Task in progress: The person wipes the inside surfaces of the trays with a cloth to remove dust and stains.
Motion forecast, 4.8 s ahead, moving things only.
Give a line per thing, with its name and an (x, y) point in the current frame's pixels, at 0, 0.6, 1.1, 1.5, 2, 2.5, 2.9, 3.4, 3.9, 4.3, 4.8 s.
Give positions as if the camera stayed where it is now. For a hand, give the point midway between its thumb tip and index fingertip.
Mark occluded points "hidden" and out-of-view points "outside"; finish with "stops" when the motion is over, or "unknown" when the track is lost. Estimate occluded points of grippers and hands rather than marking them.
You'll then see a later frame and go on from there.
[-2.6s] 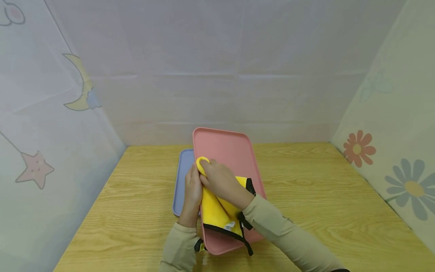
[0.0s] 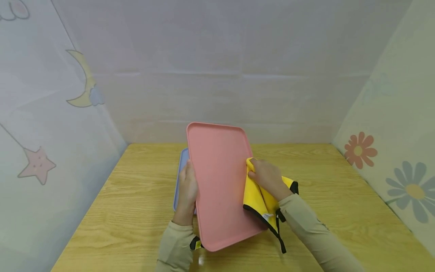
yellow cloth with black trim: (265, 196) (262, 197) (253, 198) (240, 199) (226, 207) (223, 210) (225, 211) (234, 208) (249, 201) (259, 199) (263, 200)
right hand: (255, 169) (252, 169) (242, 169) (226, 172) (208, 179) (204, 183) (205, 184) (216, 180) (235, 175) (248, 176) (253, 177)

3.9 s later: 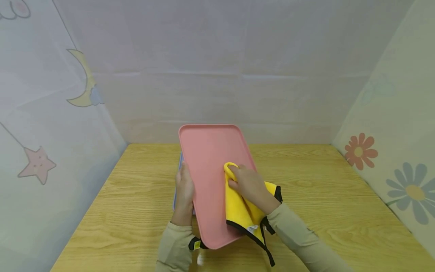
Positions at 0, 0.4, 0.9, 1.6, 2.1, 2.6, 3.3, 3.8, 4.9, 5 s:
yellow cloth with black trim: (247, 202) (258, 200) (262, 200) (252, 207) (235, 216) (225, 225) (225, 224) (236, 214) (261, 206) (263, 206)
right hand: (234, 176) (247, 176) (252, 178) (240, 182) (217, 191) (202, 200) (202, 198) (219, 189) (249, 183) (251, 183)

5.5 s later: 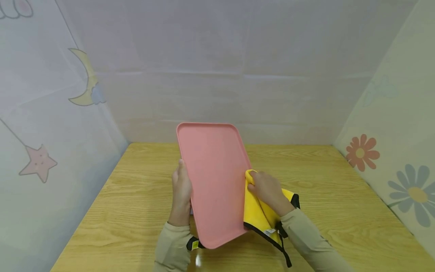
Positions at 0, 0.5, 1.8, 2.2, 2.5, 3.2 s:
pink tray: (215, 181) (220, 180) (224, 179) (223, 177) (222, 176) (218, 177)
yellow cloth with black trim: (266, 207) (260, 210) (228, 231) (230, 229) (237, 226) (256, 213)
right hand: (255, 183) (248, 187) (207, 206) (210, 203) (220, 199) (241, 190)

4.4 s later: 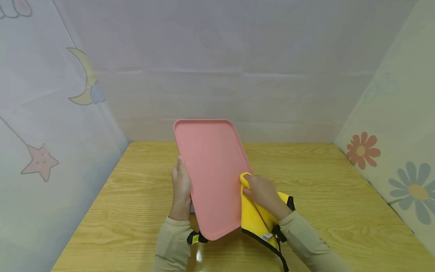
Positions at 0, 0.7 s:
yellow cloth with black trim: (262, 210) (242, 223)
right hand: (250, 188) (227, 197)

